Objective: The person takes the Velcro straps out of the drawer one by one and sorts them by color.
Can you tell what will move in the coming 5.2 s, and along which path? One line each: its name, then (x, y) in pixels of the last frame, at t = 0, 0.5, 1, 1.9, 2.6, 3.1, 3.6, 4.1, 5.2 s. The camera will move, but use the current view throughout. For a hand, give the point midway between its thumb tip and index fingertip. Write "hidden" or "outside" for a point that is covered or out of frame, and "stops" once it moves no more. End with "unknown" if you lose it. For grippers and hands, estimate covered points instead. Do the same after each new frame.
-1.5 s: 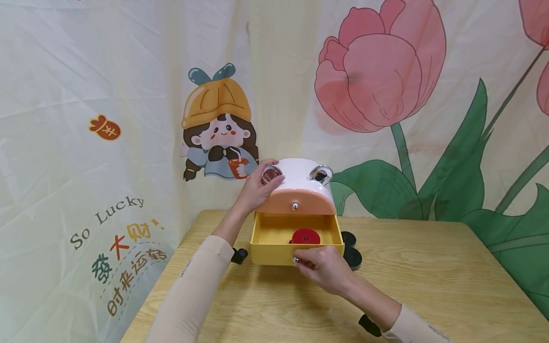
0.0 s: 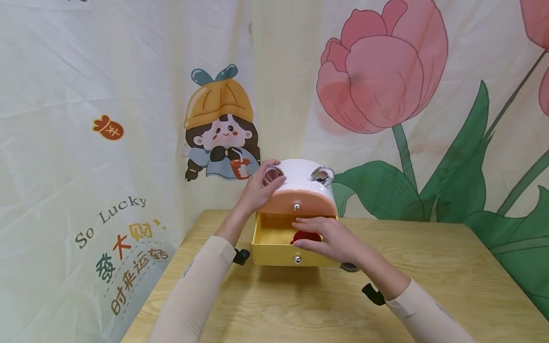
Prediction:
red Velcro strap roll: (307, 237) (304, 238) (304, 237) (304, 236) (303, 233) (300, 231) (301, 226) (307, 222) (336, 205)
right hand: (280, 234) (282, 233) (284, 239) (286, 238) (283, 236) (282, 230) (283, 228) (289, 225) (317, 206)

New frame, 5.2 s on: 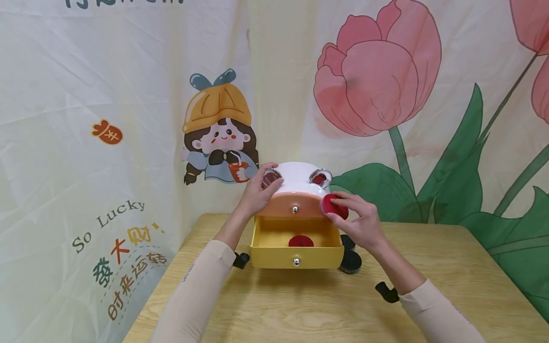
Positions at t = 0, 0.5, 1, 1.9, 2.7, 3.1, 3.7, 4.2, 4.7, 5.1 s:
red Velcro strap roll: (334, 207) (343, 206) (352, 209) (359, 222) (365, 234) (366, 237) (366, 240) stops
right hand: (315, 208) (323, 207) (331, 208) (339, 220) (345, 232) (346, 235) (345, 239) (345, 234) (340, 219) (332, 210)

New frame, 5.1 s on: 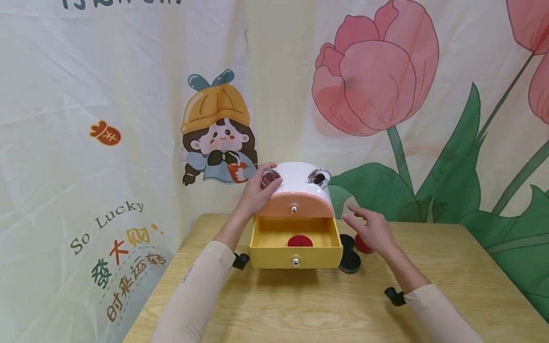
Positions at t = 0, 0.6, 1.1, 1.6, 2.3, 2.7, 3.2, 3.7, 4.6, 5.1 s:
red Velcro strap roll: (299, 242) (299, 242) (299, 242) (299, 242) (299, 242) (299, 242) (299, 242) (300, 241) (300, 237) (308, 228)
right hand: (331, 210) (321, 209) (311, 214) (299, 225) (287, 236) (285, 241) (285, 246) (286, 248) (289, 240) (296, 234)

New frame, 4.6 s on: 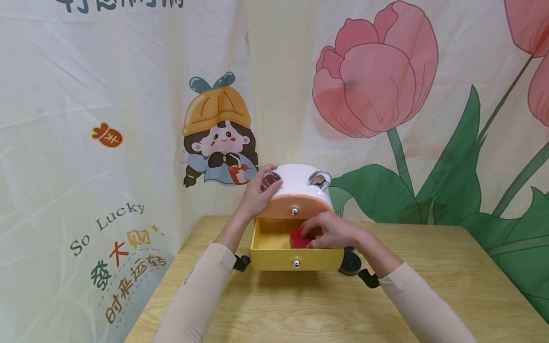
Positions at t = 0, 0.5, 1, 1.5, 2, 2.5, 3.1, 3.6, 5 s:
red Velcro strap roll: (301, 238) (308, 230) (322, 228) (340, 223) (353, 224) (363, 235) (370, 253) (373, 261) (372, 263)
right hand: (289, 241) (296, 236) (310, 233) (327, 229) (339, 229) (349, 237) (354, 258) (357, 266) (352, 251)

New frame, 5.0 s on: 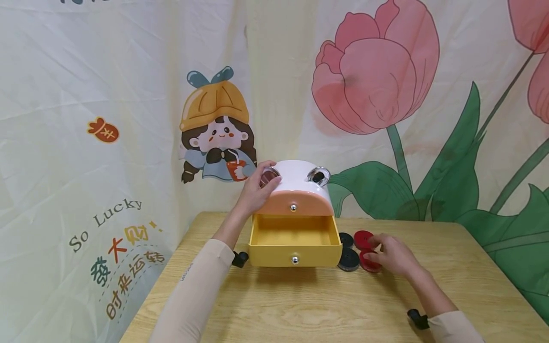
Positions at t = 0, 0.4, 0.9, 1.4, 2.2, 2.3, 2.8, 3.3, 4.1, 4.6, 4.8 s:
yellow drawer: (295, 244) (295, 244) (295, 244) (295, 244) (295, 244) (295, 244) (295, 245) (295, 244) (293, 235) (293, 231) (293, 230)
right hand: (350, 248) (342, 230) (331, 229) (312, 243) (289, 257) (286, 258) (279, 260) (278, 259) (275, 245) (274, 237) (275, 236)

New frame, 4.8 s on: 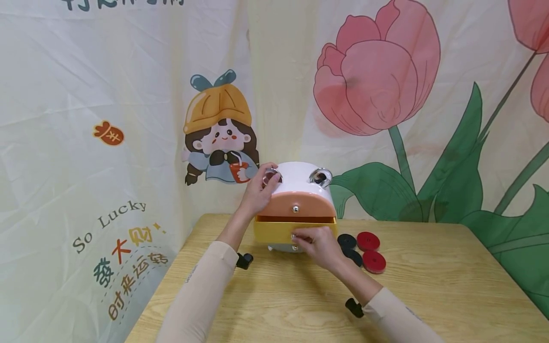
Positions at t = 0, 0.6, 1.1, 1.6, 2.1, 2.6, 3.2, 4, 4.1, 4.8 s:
right hand: (277, 237) (277, 230) (278, 229) (278, 229) (279, 230) (276, 245) stops

